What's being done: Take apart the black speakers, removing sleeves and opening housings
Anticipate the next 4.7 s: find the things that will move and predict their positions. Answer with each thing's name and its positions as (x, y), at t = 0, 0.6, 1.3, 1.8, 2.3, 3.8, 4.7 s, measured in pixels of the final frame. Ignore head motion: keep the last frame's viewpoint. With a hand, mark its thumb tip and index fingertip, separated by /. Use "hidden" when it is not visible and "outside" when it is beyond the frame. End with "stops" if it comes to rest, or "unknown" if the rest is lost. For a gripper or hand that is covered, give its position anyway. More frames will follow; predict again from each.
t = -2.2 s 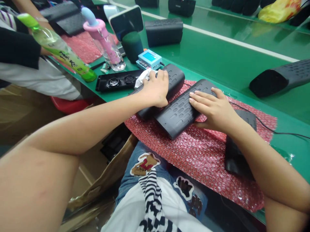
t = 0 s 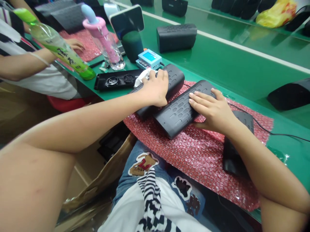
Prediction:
black speaker with textured sleeve: (166, 87) (166, 87) (165, 89) (155, 90) (143, 86) outside hidden
left hand: (168, 106)/(169, 71) (169, 105)/(170, 73) (165, 101)/(163, 69) (159, 85)/(157, 76) (137, 74)/(143, 85) unknown
right hand: (191, 120)/(187, 103) (191, 121)/(188, 98) (192, 124)/(188, 97) (191, 120)/(187, 101) (187, 90)/(183, 89) (273, 43)/(232, 38) (205, 9)/outside

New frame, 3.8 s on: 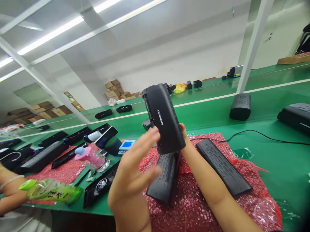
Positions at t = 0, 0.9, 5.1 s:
black speaker with textured sleeve: (164, 119) (125, 132) (142, 175)
black speaker with textured sleeve: (165, 175) (165, 175) (178, 134)
left hand: (158, 171)/(156, 137) (114, 139)/(134, 135) (170, 154)/(165, 132)
right hand: (177, 123)/(163, 126) (142, 148)/(146, 123) unknown

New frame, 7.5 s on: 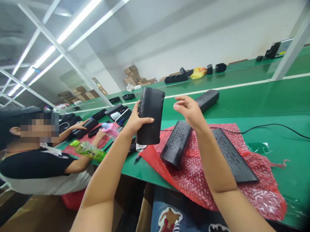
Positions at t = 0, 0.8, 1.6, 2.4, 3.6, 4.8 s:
black speaker with textured sleeve: (150, 116) (165, 107) (163, 109) stops
left hand: (155, 120)/(141, 102) (179, 121)/(160, 95) (181, 129)/(163, 98) (180, 130)/(160, 99) (178, 129)/(159, 100) (177, 130)/(157, 99)
right hand: (173, 106)/(175, 100) (170, 111)/(182, 87) (171, 112)/(181, 88) (169, 113)/(179, 87) (168, 112)/(178, 88) (166, 112)/(177, 89)

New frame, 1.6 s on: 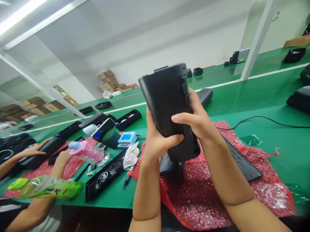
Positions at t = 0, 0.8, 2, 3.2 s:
left hand: (187, 137)/(157, 100) (187, 139)/(153, 102) (184, 138)/(152, 103) (183, 139)/(149, 102)

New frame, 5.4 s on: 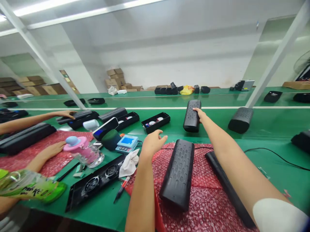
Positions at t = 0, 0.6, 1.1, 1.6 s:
black speaker with textured sleeve: (193, 115) (197, 119) (211, 127) (211, 127)
black speaker with textured sleeve: (178, 173) (179, 171) (171, 155) (160, 131)
left hand: (167, 137)/(164, 133) (185, 151)/(182, 145) (162, 131)/(171, 134) unknown
right hand: (193, 109)/(193, 111) (199, 132)/(200, 129) (175, 146)/(181, 134) (170, 173)/(178, 112)

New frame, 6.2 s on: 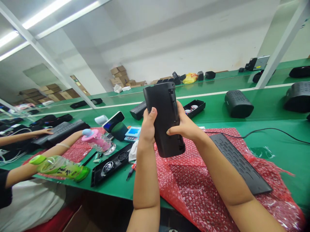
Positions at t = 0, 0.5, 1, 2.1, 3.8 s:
black speaker with textured sleeve: (165, 119) (164, 119) (164, 120) (171, 109) hidden
right hand: (167, 132)/(173, 99) (165, 127)/(171, 99) (164, 120)/(170, 101) (186, 113)/(165, 107) unknown

